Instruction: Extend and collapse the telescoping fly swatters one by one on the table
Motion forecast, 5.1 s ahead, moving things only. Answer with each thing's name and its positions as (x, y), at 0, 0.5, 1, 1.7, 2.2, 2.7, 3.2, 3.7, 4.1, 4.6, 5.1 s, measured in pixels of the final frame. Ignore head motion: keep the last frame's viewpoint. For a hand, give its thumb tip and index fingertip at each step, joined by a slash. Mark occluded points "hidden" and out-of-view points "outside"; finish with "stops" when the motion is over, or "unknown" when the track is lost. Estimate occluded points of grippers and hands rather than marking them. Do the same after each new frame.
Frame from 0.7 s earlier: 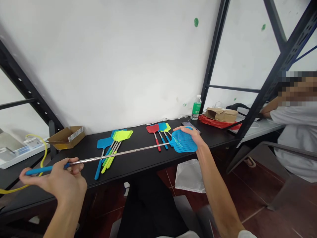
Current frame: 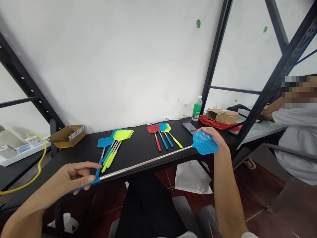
blue telescoping fly swatter: (151, 161) (145, 163) (142, 163) (128, 161) (119, 164) (121, 164) (128, 162) (132, 151) (136, 146) (142, 138) (144, 140)
left hand: (96, 173)/(99, 168) (105, 180)/(106, 182) (113, 178)/(114, 180) (109, 168)/(110, 168) (109, 170)/(110, 168) (121, 168)/(122, 167) (122, 169)/(123, 163) (105, 164)/(105, 160) (109, 160)/(105, 170) unknown
right hand: (201, 129)/(197, 131) (204, 127)/(202, 131) (189, 131)/(187, 134) (189, 134)/(183, 134) (179, 139)/(174, 136) (170, 143)/(166, 141) (161, 146)/(155, 145) (165, 134)/(161, 135) (176, 123)/(160, 126) (172, 125)/(162, 129) (169, 127)/(159, 129)

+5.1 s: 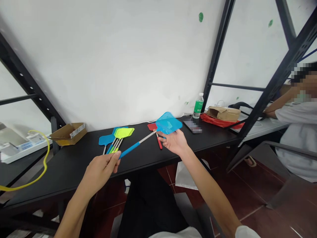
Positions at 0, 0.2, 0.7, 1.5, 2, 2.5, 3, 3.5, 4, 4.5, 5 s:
blue telescoping fly swatter: (149, 136) (152, 138) (149, 136) (152, 134) (151, 134) (155, 133) stops
neon yellow telescoping fly swatter: (119, 143) (119, 143) (119, 143) (119, 144) (125, 144) (130, 139) (149, 143) (151, 146) (150, 145) (153, 140) (150, 138)
left hand: (122, 155)/(115, 172) (135, 156)/(130, 174) (144, 159)/(143, 168) (114, 158)/(112, 155) (114, 159)/(116, 154) (117, 153)/(119, 155) (137, 158)/(136, 155) (143, 159)/(139, 169) (142, 159)/(139, 163) (129, 157)/(127, 156) (124, 156)/(122, 156)
right hand: (171, 125)/(161, 127) (164, 128)/(156, 131) (146, 147)/(145, 147) (154, 146)/(155, 138) (154, 145)/(154, 139) (155, 140)/(154, 136) (155, 136)/(149, 139) (150, 143)/(150, 143) (152, 139)/(152, 140) (167, 128)/(166, 129) (177, 121)/(171, 122)

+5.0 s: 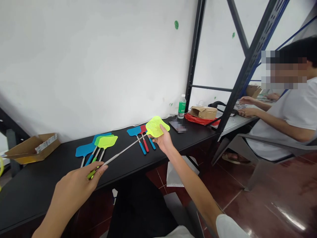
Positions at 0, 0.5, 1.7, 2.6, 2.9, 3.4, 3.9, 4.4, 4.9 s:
neon yellow telescoping fly swatter: (133, 144) (120, 163) (108, 159) (133, 153) (131, 156) (134, 154) (134, 152) (130, 155) (134, 157)
left hand: (105, 167)/(103, 167) (109, 171)/(111, 164) (100, 168)/(99, 166) (118, 166)/(118, 163) (115, 169)/(114, 176) (108, 172)/(106, 182) (95, 176)/(97, 178) (103, 173)/(99, 171) (116, 172)/(116, 170)
right hand: (160, 124)/(154, 125) (158, 134)/(154, 135) (159, 124)/(153, 129) (142, 138)/(152, 147) (141, 141)/(151, 151) (147, 137)/(155, 149) (162, 130)/(169, 142) (152, 133)/(158, 147) (142, 141)/(149, 158)

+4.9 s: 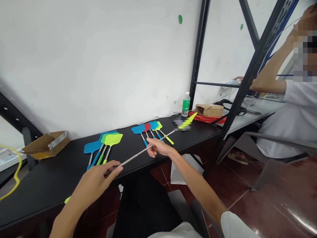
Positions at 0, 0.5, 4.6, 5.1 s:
neon yellow telescoping fly swatter: (138, 154) (139, 154) (151, 139) (151, 139)
right hand: (146, 139)/(153, 155) (142, 143)/(150, 159) (163, 131)/(170, 140) (162, 131)/(170, 140)

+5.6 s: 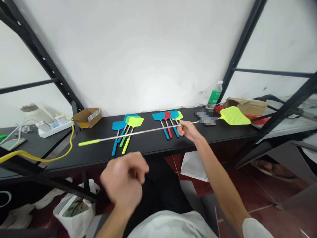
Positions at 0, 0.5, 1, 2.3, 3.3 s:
neon yellow telescoping fly swatter: (166, 128) (151, 132) (142, 129) (161, 127) (131, 130)
left hand: (135, 160)/(142, 170) (121, 133)/(125, 138) (112, 130)/(115, 134) (85, 130)/(88, 132) (101, 131)/(103, 134)
right hand: (179, 121)/(182, 131) (172, 125)/(173, 134) (185, 116)/(178, 117) (231, 115)/(228, 116) (191, 113)/(190, 114)

